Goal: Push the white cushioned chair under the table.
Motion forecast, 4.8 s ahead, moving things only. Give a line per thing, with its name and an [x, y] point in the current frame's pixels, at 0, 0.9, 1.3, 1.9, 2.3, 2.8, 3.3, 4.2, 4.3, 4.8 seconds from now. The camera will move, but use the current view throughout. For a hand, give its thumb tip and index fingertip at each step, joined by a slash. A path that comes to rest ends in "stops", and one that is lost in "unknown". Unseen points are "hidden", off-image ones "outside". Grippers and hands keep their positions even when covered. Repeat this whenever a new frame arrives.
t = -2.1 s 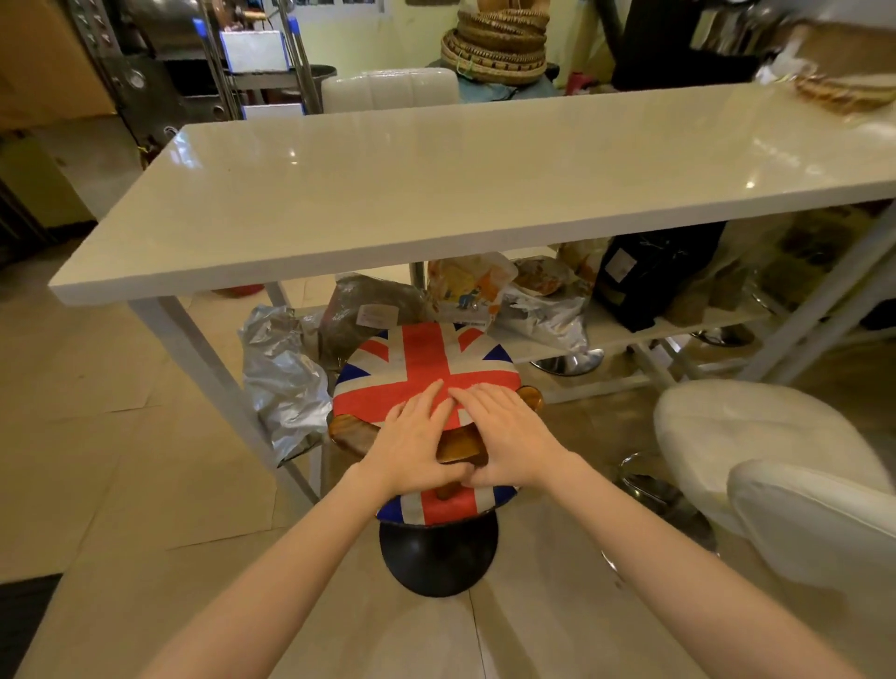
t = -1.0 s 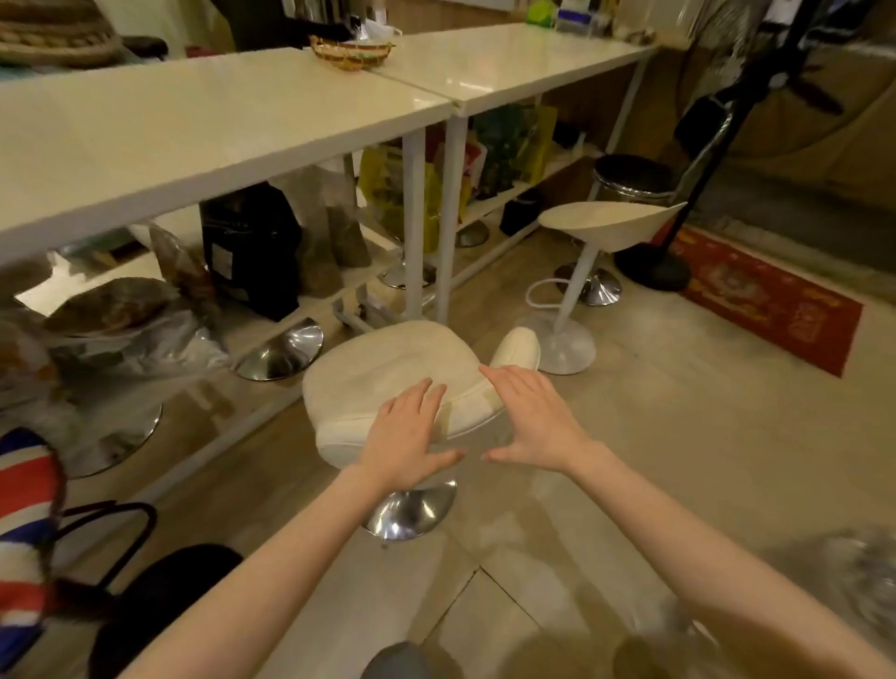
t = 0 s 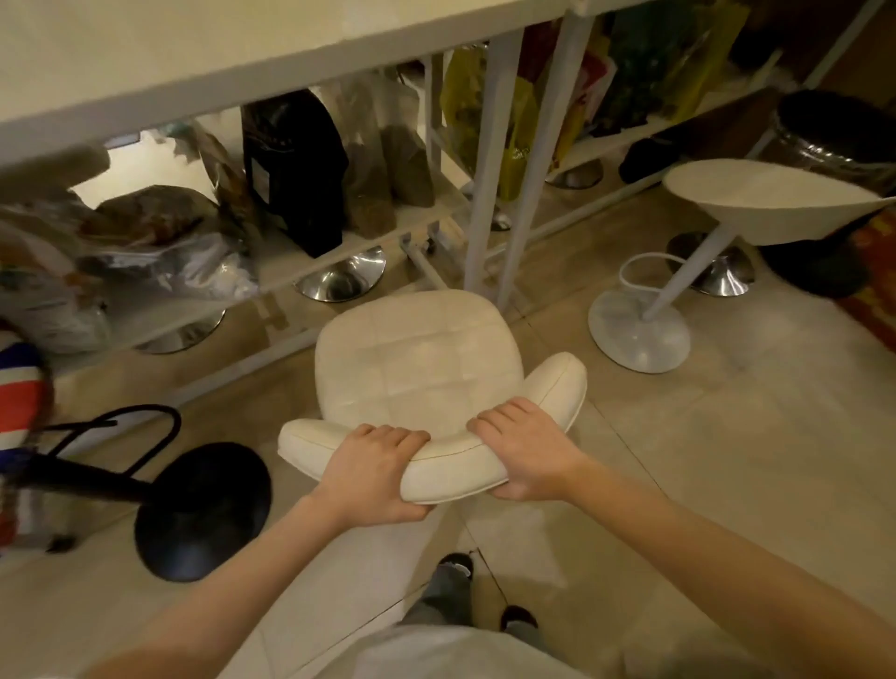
white cushioned chair: [424, 392] [418, 374] [399, 347] [381, 319] [390, 319] [387, 316] [385, 316] [427, 280] stops
left hand: [430, 511]/[421, 455] [433, 493]/[425, 426] [406, 431]/[398, 377] [378, 382]/[371, 334] [419, 373]/[402, 332] [429, 370]/[411, 331] [426, 370]/[405, 320] [685, 215]/[650, 153] [745, 201]/[705, 144] outside
right hand: [478, 490]/[477, 435] [519, 470]/[491, 421] [490, 418]/[460, 373] [456, 366]/[428, 328] [482, 340]/[450, 310] [492, 342]/[459, 309] [484, 338]/[447, 298] [669, 242]/[702, 156] [718, 232]/[756, 150] outside

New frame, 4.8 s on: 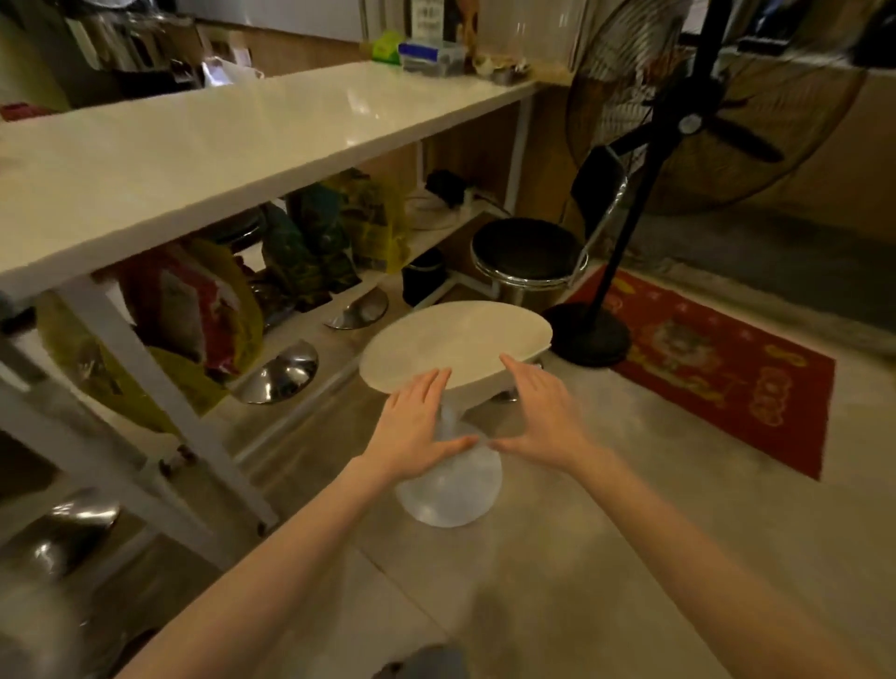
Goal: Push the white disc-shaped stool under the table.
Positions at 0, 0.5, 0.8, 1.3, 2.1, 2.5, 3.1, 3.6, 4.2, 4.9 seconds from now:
white disc-shaped stool: [455, 350] [455, 350] [455, 350] [458, 350] [440, 362] [419, 356] [384, 347] [369, 344] [367, 348] [353, 341]
left hand: [480, 432]/[447, 359] [542, 371]/[508, 331] [544, 358]/[511, 341] [540, 348]/[525, 370] [513, 395]/[509, 379] [485, 377]/[483, 363] [442, 342]/[441, 343] [433, 345]/[430, 334] [441, 341]/[439, 328] [540, 214]/[511, 195]
right hand: [483, 441]/[502, 350] [549, 369]/[553, 306] [558, 359]/[545, 313] [553, 362]/[529, 347] [520, 360]/[509, 360] [496, 345]/[486, 345] [457, 329]/[449, 329] [444, 319]/[437, 321] [447, 313]/[438, 313] [530, 220]/[521, 191]

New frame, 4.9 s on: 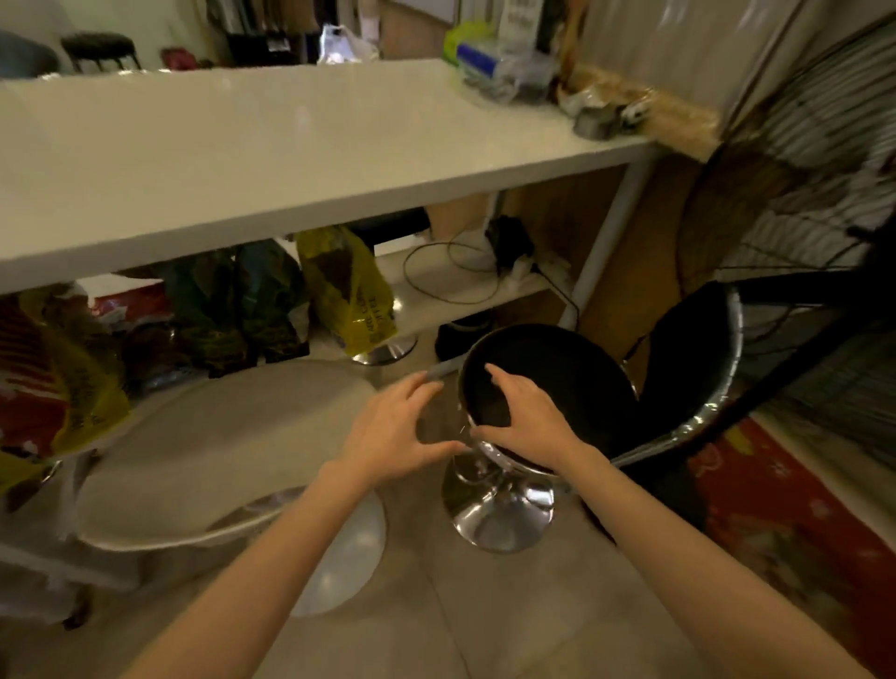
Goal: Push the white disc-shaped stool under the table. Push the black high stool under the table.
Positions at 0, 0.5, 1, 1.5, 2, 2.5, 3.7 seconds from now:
black high stool with chrome frame: [553, 392] [553, 392] [553, 392] [551, 400] [545, 397] [540, 388] [473, 342]
left hand: [468, 441]/[445, 372] [790, 452]/[742, 374] [823, 401]/[763, 342] [765, 376]/[710, 365] [699, 388]/[690, 353] [668, 378]/[664, 366] [533, 311]/[532, 301]
right hand: [468, 428]/[487, 358] [776, 451]/[803, 360] [807, 414]/[820, 329] [732, 358]/[699, 318] [706, 354]/[687, 341] [691, 346]/[689, 342] [576, 290]/[571, 289]

